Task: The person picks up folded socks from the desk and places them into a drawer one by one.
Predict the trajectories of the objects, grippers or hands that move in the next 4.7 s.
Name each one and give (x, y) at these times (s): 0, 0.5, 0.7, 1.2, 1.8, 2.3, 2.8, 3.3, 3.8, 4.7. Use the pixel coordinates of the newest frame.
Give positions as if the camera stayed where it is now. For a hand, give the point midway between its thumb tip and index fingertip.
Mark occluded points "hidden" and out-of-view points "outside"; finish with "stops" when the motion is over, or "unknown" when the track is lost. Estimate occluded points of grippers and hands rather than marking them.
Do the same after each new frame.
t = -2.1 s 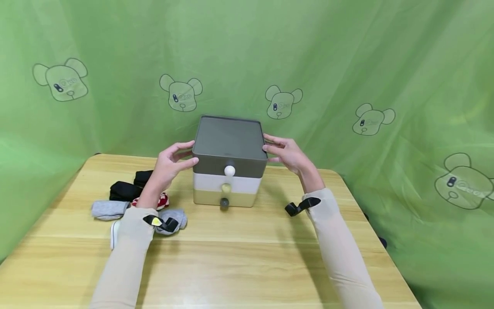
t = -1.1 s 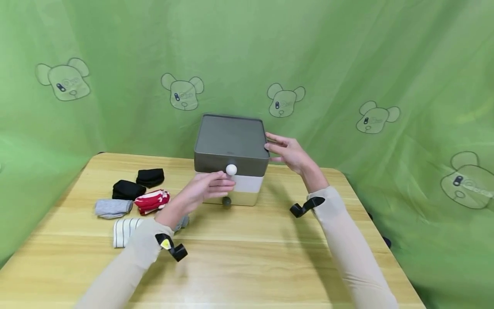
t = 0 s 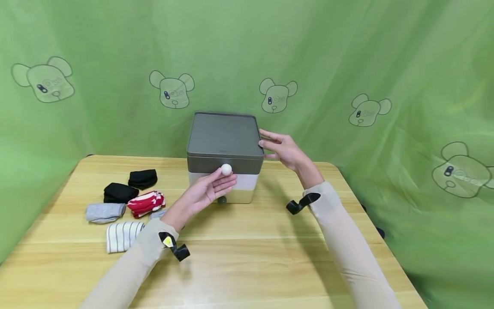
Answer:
gray drawer with white knob: (225, 166) (226, 173) (226, 178) (226, 186) (226, 191) stops
folded gray socks: (157, 215) (157, 215) (157, 215) (157, 215) (157, 215) (157, 215) (157, 215) (166, 223) (175, 224) (163, 172)
left hand: (238, 170) (239, 179) (240, 185) (240, 194) (240, 199) (218, 217) (185, 203) (180, 218) (182, 219) (165, 170)

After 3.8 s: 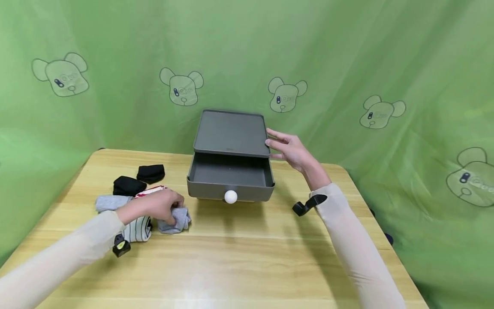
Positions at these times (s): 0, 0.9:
folded gray socks: (174, 221) (158, 168)
left hand: (187, 215) (172, 166)

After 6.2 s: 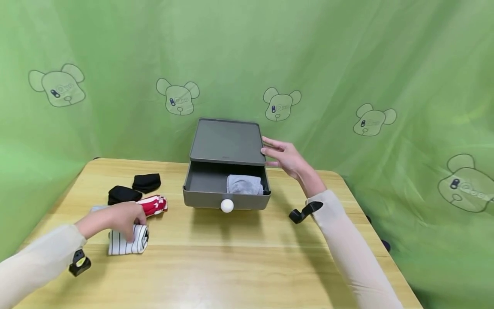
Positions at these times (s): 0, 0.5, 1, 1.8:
folded white striped socks: (128, 241) (128, 241) (128, 245) (148, 178)
left hand: (152, 235) (153, 236) (147, 234) (171, 174)

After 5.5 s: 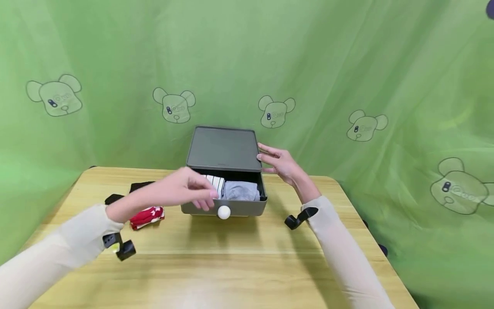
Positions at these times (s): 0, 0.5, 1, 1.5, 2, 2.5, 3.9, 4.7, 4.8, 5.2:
gray drawer with white knob: (224, 205) (224, 205) (223, 204) (225, 199) (224, 190) (224, 183) (224, 177) stops
left hand: (228, 198) (236, 235) (242, 214) (243, 209) (240, 198) (240, 190) (233, 190) (234, 197) stops

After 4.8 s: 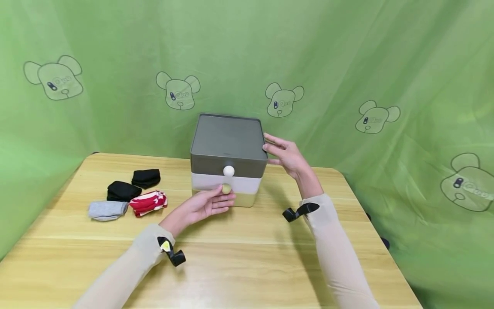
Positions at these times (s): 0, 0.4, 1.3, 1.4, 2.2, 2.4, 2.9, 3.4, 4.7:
white drawer with yellow knob: (226, 185) (226, 186) (227, 187) (228, 187) (226, 190) (225, 194) (225, 204) stops
left hand: (239, 188) (240, 190) (240, 191) (240, 190) (240, 195) (239, 201) (238, 218) (238, 224) (147, 173)

